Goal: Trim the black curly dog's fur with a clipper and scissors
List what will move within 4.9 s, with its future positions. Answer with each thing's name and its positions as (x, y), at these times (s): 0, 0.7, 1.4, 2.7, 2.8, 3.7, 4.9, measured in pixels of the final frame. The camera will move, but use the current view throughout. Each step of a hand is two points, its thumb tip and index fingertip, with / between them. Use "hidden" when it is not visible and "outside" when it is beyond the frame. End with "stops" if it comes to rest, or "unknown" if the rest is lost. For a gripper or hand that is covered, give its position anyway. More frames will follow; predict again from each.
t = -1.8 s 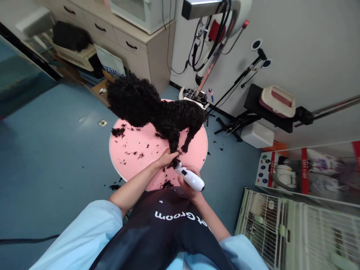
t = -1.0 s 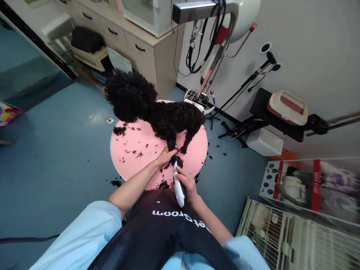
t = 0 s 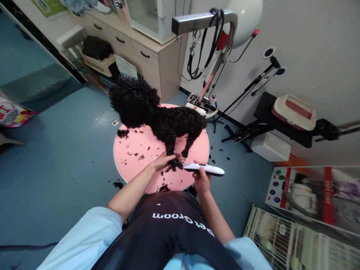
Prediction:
white electric pet clipper: (204, 170) (204, 171) (193, 172) (193, 165) (199, 164) (192, 165) (205, 151)
black curly dog: (161, 120) (162, 121) (161, 121) (166, 119) (167, 118) (166, 118) (176, 121)
left hand: (177, 156)/(177, 157) (177, 158)/(177, 159) (178, 158)/(179, 158) (180, 155)/(176, 159) (180, 155)/(178, 158) (181, 156)/(180, 159) (192, 153)/(188, 156)
right hand: (199, 166)/(200, 164) (193, 167)/(199, 164) (184, 172)/(192, 167) (196, 167)/(194, 165) (200, 167)/(198, 164) (186, 172)/(188, 163) (202, 154)/(200, 152)

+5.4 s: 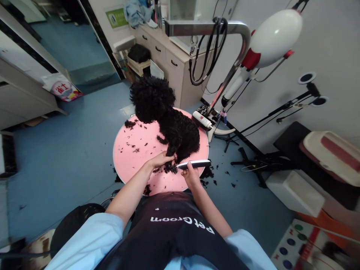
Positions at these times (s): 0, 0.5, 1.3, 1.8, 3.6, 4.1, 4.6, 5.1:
white electric pet clipper: (194, 164) (191, 161) (197, 171) (196, 170) (163, 186) (165, 187) (182, 198) (176, 203)
black curly dog: (170, 121) (168, 120) (169, 120) (169, 121) (163, 119) (167, 118) (169, 117) (171, 118)
left hand: (177, 158)/(175, 161) (177, 158)/(176, 160) (177, 158)/(176, 160) (176, 159)/(175, 161) (162, 159)/(164, 171) (175, 163)/(172, 165) (179, 161)/(174, 169) (180, 160)/(176, 168)
right hand: (187, 161)/(187, 164) (183, 161)/(186, 160) (189, 171)/(193, 167) (187, 170)/(191, 166) (152, 185)/(156, 179) (156, 187)/(159, 181) (173, 189)/(183, 186) (168, 190)/(180, 187)

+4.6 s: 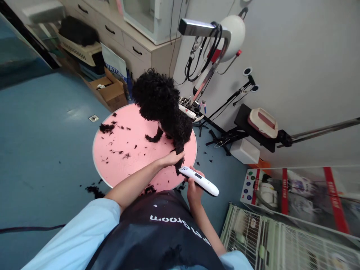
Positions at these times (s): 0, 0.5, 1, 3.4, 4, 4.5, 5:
white electric pet clipper: (200, 181) (200, 185) (192, 190) (186, 199) (187, 203) (195, 201) (201, 194)
left hand: (187, 152)/(184, 160) (187, 151)/(185, 159) (191, 151)/(188, 160) (195, 154)/(192, 159) (193, 160)/(191, 160) stops
right hand: (191, 177)/(195, 171) (189, 178)/(197, 172) (182, 183)/(192, 178) (182, 190)/(187, 187) (184, 193)/(188, 188) (185, 193)/(190, 186) (190, 187)/(201, 183)

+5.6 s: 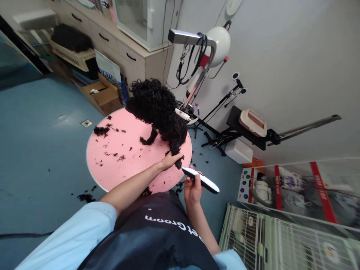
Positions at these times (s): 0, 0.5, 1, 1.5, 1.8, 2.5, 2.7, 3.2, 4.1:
white electric pet clipper: (201, 180) (197, 174) (209, 164) (215, 152) (215, 148) (216, 149) (219, 152) (218, 155) (222, 156)
black curly dog: (162, 115) (160, 118) (150, 125) (165, 116) (168, 114) (173, 115) (174, 115) (172, 113) (170, 108)
left hand: (183, 154)/(181, 157) (165, 148)/(163, 150) (179, 141)/(176, 138) (193, 131)/(195, 138) (188, 134)/(190, 141) (191, 136)/(194, 141) (192, 135)/(194, 140) (191, 133)/(193, 138) (190, 127)/(192, 131)
right hand: (196, 174)/(197, 172) (193, 169)/(192, 167) (206, 162)/(204, 161) (214, 151)/(210, 150) (212, 149)/(210, 146) (211, 150)/(212, 146) (214, 154)/(214, 148) (210, 156)/(214, 149) (213, 158)/(216, 150)

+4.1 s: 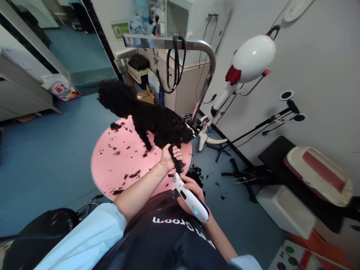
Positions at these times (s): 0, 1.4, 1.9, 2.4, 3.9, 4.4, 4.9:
white electric pet clipper: (191, 200) (201, 197) (205, 181) (208, 187) (206, 178) (199, 173) (200, 173)
right hand: (180, 195)/(184, 186) (188, 191)/(196, 185) (195, 183)/(198, 174) (194, 181)/(201, 176) (194, 175)/(201, 171) (198, 171)/(195, 168) (194, 170)/(196, 168)

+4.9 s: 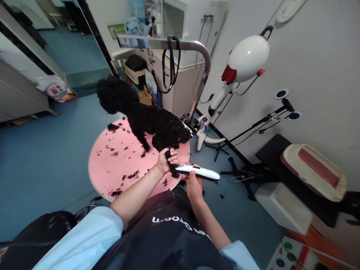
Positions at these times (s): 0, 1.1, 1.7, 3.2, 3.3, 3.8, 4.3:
white electric pet clipper: (198, 172) (198, 173) (201, 175) (190, 201) (187, 199) (180, 196) (168, 179)
black curly dog: (145, 118) (145, 118) (145, 118) (142, 117) (141, 117) (139, 118) (135, 114)
left hand: (172, 148)/(170, 152) (169, 149)/(168, 152) (170, 149)/(169, 152) (177, 139)/(177, 143) (178, 139)/(178, 144) (177, 141)/(178, 146) (175, 142)/(176, 146)
right hand: (191, 169)/(194, 167) (194, 170)/(194, 169) (195, 173)/(197, 169) (176, 193)/(187, 185) (173, 193)/(185, 184) (168, 189)/(179, 180) (157, 182)/(163, 173)

